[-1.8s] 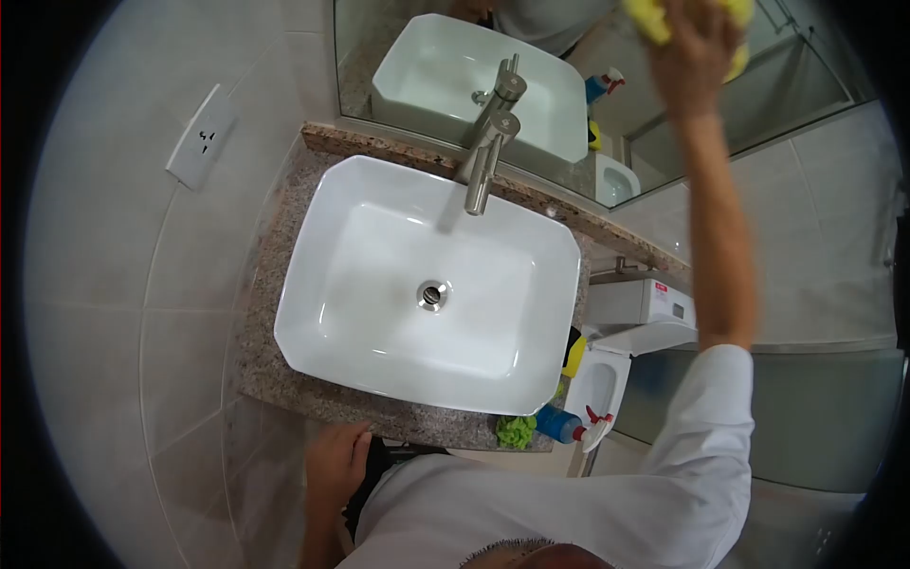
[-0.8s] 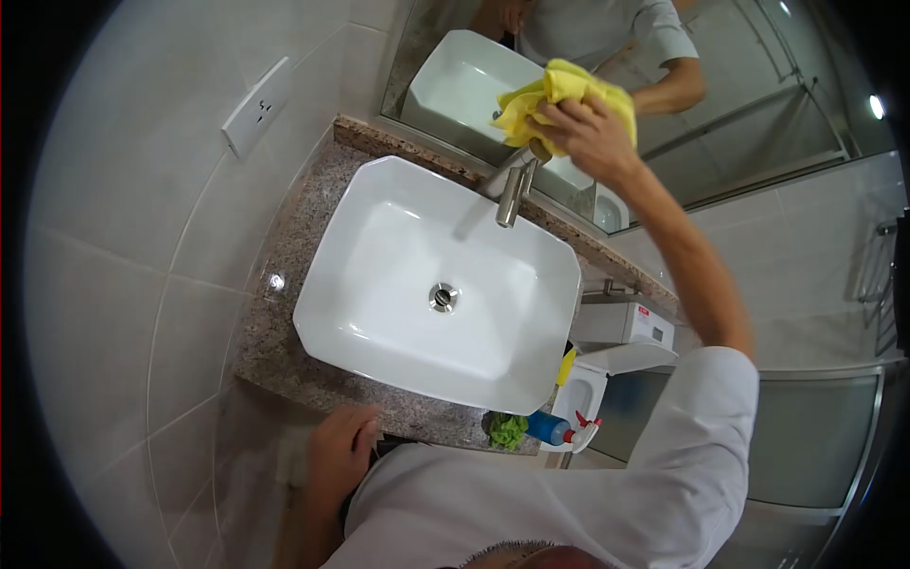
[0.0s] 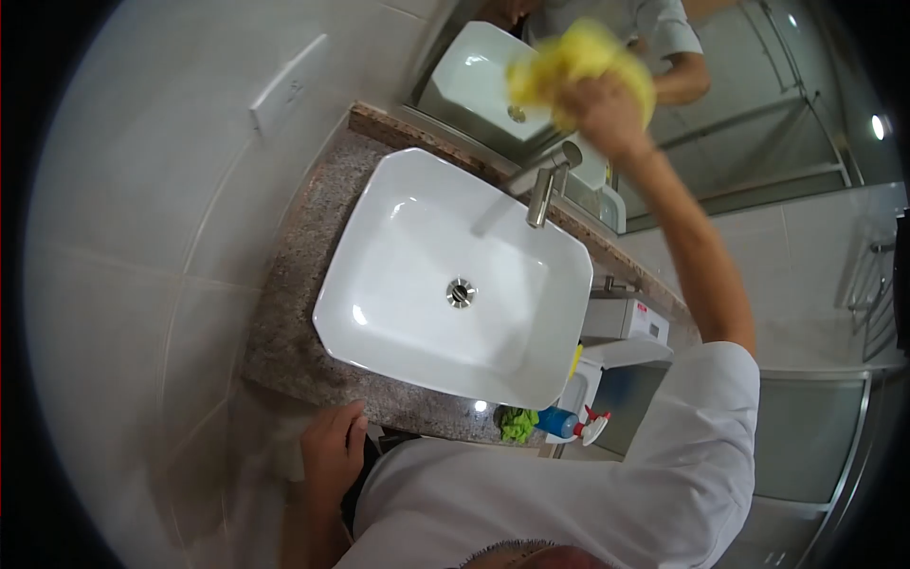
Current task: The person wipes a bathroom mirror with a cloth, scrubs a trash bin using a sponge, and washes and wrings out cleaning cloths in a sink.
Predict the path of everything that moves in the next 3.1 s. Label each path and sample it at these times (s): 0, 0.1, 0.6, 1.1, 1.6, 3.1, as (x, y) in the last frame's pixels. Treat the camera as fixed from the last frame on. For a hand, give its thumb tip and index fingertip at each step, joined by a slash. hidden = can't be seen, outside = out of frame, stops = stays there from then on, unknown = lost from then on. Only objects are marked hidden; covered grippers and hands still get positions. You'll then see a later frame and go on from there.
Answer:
yellow cleaning cloth: (583, 74) (568, 99) (533, 18) (820, 190) (794, 154) hidden
left hand: (359, 417)/(358, 405) (359, 417)/(358, 406) (343, 417)/(342, 404) (404, 398)/(403, 386) (431, 408)/(430, 396) unknown
right hand: (581, 104)/(567, 86) (576, 114)/(551, 97) (550, 56)/(517, 37) (865, 212)/(883, 229) (766, 79)/(779, 61) unknown

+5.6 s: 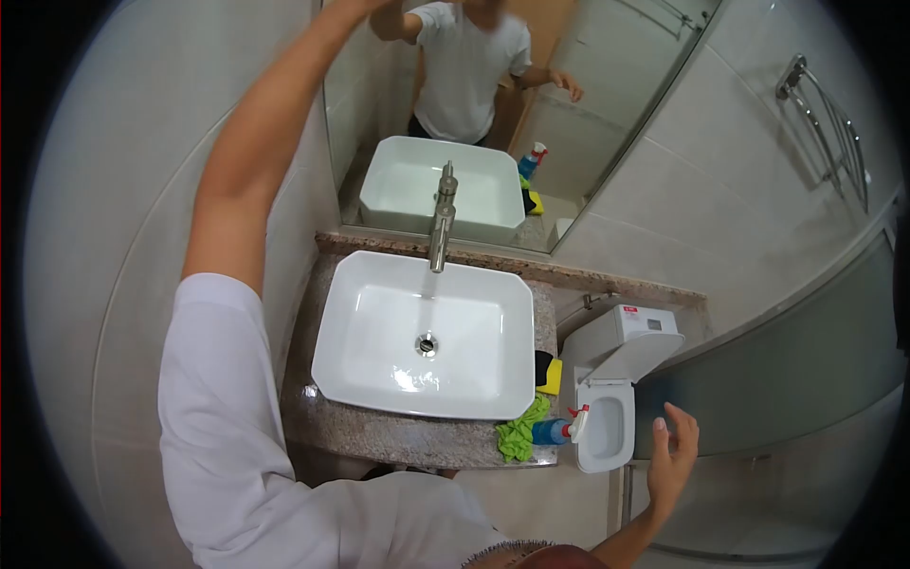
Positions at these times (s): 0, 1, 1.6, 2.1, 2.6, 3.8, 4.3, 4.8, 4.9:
yellow cleaning cloth: hidden (478, 74) (472, 73) (549, 110) (588, 177) (484, 225) (393, 214) (352, 205) (352, 194)
left hand: outside (478, 86)/(496, 72) (462, 96)/(494, 66) (527, 132)/(563, 122) (571, 156)/(604, 153) (470, 205)/(496, 212) (379, 224)/(397, 227) (347, 203)/(364, 190) (346, 203)/(344, 184)
right hand: (658, 424)/(666, 410) (524, 533)/(522, 534) (525, 514)/(522, 512) (527, 513)/(520, 516) (532, 519)/(525, 523) (493, 534)/(490, 535) (510, 516)/(507, 519) (531, 508)/(527, 518) (544, 501)/(540, 507)

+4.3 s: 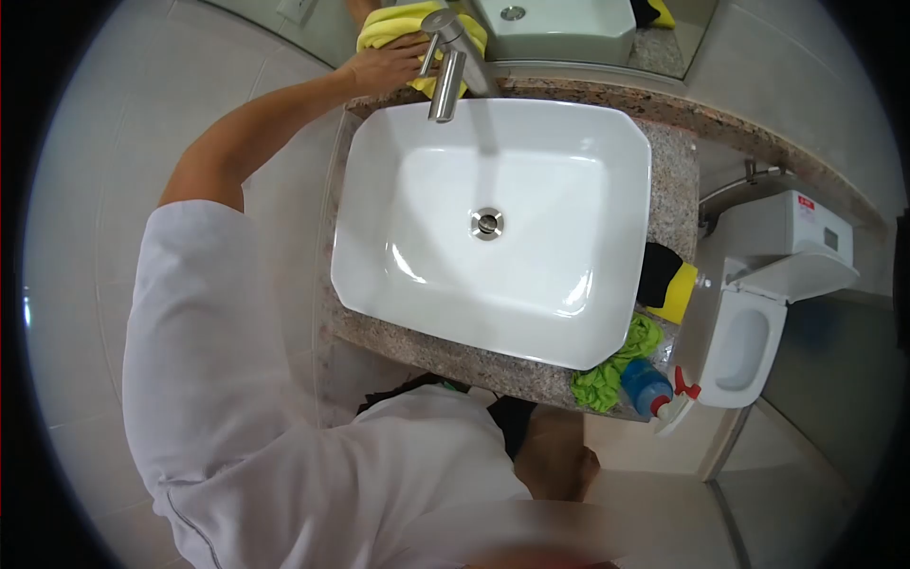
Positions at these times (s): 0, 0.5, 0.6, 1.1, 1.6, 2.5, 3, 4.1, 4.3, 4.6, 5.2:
yellow cleaning cloth: (415, 51) (326, 68) (295, 61) (414, 440) (642, 539) (761, 481) (748, 474) (752, 531) (707, 550) (677, 526) (666, 548)
left hand: (396, 71)/(429, 66) (318, 68)/(333, 44) (284, 78)/(283, 56) (337, 403)/(388, 381) (650, 546)/(659, 532) (753, 500)/(781, 470) (724, 502)/(743, 475) (726, 549)/(725, 538) outside/(661, 547) (655, 550)/(634, 529) (654, 555)/(648, 549)
right hand: (586, 444)/(583, 444) (609, 444)/(601, 453) (624, 444)/(618, 448) (643, 462)/(639, 465) (662, 563)/(691, 505) (751, 499)/(754, 490) (753, 495)/(759, 483) (770, 530)/(768, 521) (740, 539)/(731, 530) (703, 511)/(696, 504) (684, 546)/(681, 534)

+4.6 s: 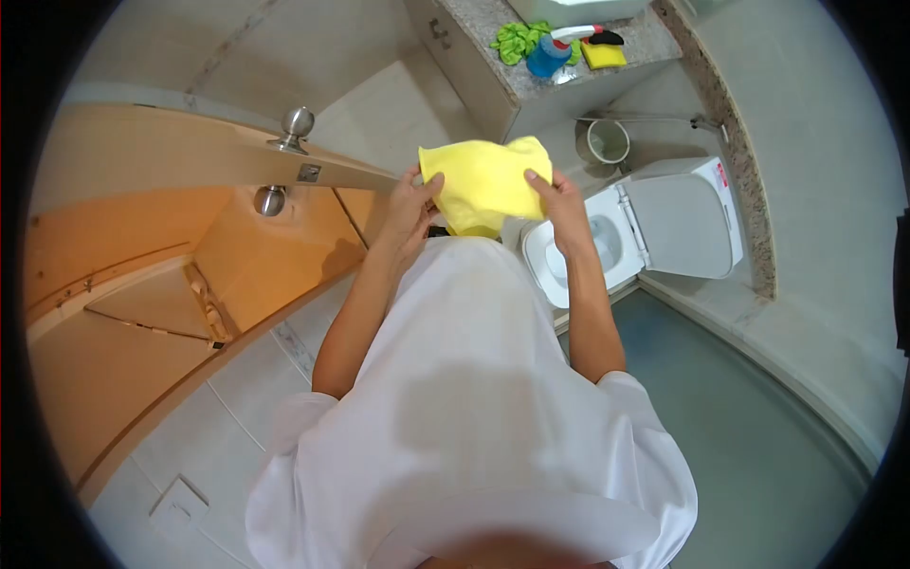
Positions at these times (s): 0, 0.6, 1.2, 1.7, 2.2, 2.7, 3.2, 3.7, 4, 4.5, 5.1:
yellow cleaning cloth: (486, 182) (467, 173) (471, 100) (504, 64) (490, 122) (401, 253) (309, 318) (201, 264) (187, 274) (230, 285) (263, 327)
green cleaning cloth: (520, 43) (520, 43) (520, 43) (549, 44) (505, 68) (387, 224) (277, 283) (191, 260) (180, 275) (223, 312) (268, 352)
blue spray bottle: (550, 54) (550, 54) (556, 57) (616, 103) (588, 122) (488, 193) (366, 240) (303, 180) (283, 177) (261, 178) (205, 193)
left hand: (451, 179)/(439, 161) (444, 186)/(447, 165) (497, 51)/(482, 44) (540, 42)/(524, 24) (487, 94)/(476, 79) (383, 237)/(369, 227) (277, 296)/(266, 299) (190, 266)/(184, 274) (182, 278)/(178, 287) (219, 311)/(226, 321) (269, 351)/(278, 354)
right hand: (528, 174)/(519, 176) (496, 170)/(501, 156) (550, 41)/(569, 37) (611, 90)/(621, 79) (585, 118)/(588, 102) (485, 199)/(474, 187) (350, 252)/(351, 241) (292, 197)/(295, 187) (262, 188)/(266, 179) (245, 194)/(246, 184) (198, 208)/(195, 201)

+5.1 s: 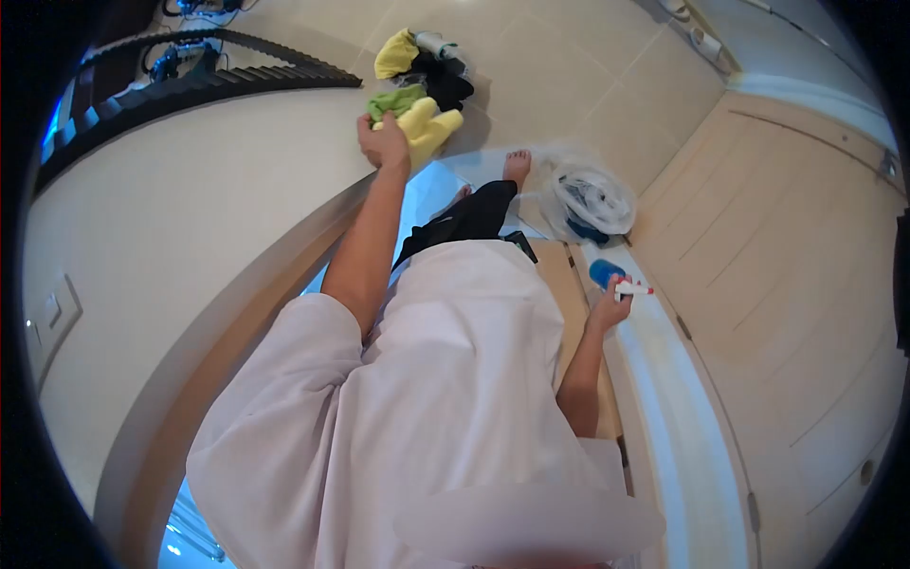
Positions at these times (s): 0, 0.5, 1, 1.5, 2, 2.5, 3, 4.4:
yellow cleaning cloth: (427, 131) (402, 125) (387, 189) (426, 287) (354, 246) (370, 148) stops
green cleaning cloth: (395, 102) (380, 90) (357, 158) (385, 223) hidden hidden hidden hidden
blue spray bottle: (613, 279) (635, 287) (643, 270) (638, 283) (618, 248) (641, 236) (588, 146) (407, 83)
left hand: (391, 108)/(378, 111) (373, 100)/(360, 105) (355, 164)/(343, 167) (408, 261)/(384, 272) (387, 228)/(381, 228) (403, 166)/(390, 176) (480, 243)/(458, 237) (473, 158)/(479, 164)
right hand: (614, 271)/(629, 272) (636, 279)/(650, 278) (647, 255)/(660, 245) (653, 256)/(666, 238) (643, 219)/(659, 187) (668, 235)/(683, 206) (615, 142)/(627, 115) (538, 41)/(538, 36)

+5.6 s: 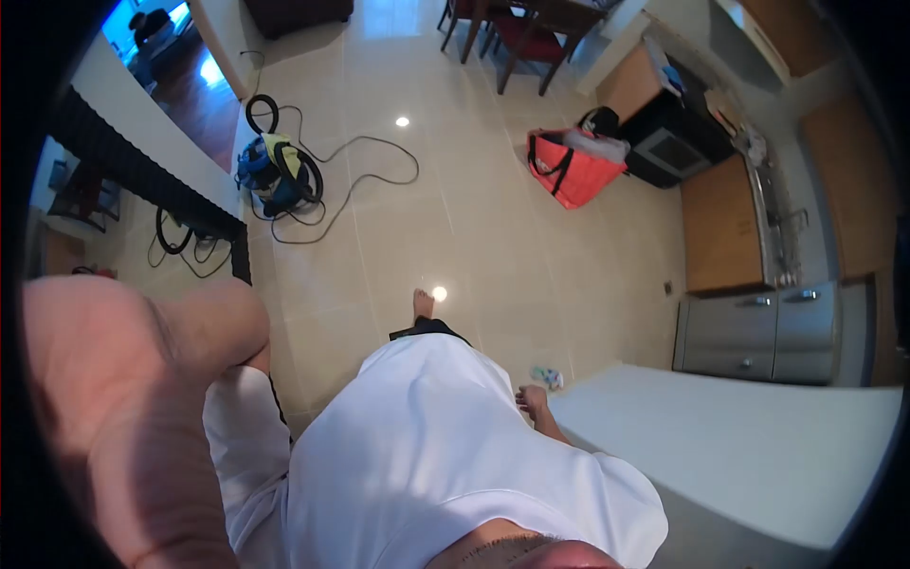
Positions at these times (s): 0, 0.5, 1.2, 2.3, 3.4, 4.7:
right hand: (519, 384)/(515, 386) (519, 159)/(515, 163) (502, 178)/(501, 182) (369, 130)/(362, 131) (328, 276)/(331, 275) (356, 553)/(360, 549)

